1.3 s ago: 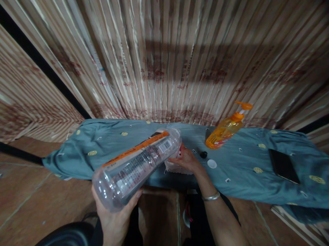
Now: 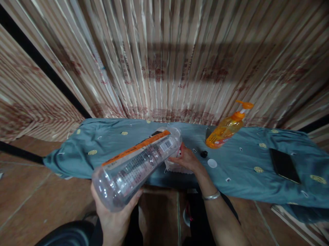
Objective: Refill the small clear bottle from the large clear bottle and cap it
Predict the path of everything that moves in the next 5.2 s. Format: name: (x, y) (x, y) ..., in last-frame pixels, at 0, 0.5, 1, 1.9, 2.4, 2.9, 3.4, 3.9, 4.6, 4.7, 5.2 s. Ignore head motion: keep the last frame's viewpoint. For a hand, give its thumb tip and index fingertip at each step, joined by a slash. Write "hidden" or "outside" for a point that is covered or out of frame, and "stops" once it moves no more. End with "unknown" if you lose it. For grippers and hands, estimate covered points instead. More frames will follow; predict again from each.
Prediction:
large clear bottle with orange label: (137, 168) (137, 168) (137, 168) (137, 167) (137, 167) (137, 167) (139, 165) (140, 162) (136, 152) (135, 151) (136, 144)

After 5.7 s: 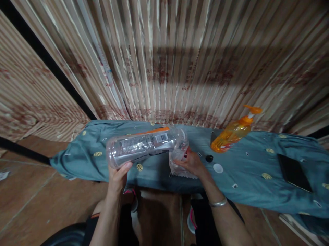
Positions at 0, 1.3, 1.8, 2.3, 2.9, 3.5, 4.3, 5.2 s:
left hand: (130, 161)/(118, 142) (129, 154)/(122, 140) (129, 156)/(120, 142) unknown

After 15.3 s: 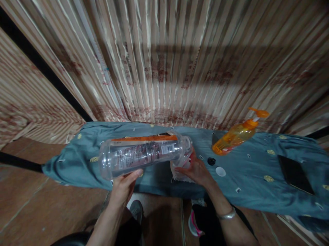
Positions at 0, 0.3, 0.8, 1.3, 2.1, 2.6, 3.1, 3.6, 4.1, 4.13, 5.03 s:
left hand: (143, 169)/(139, 165) (142, 169)/(139, 164) (143, 168)/(139, 166) (143, 169)/(139, 164) (142, 168)/(141, 162) (143, 167)/(139, 156) stops
right hand: (176, 168)/(187, 146) (176, 170)/(185, 149) (176, 168)/(182, 153) (177, 167)/(182, 156) stops

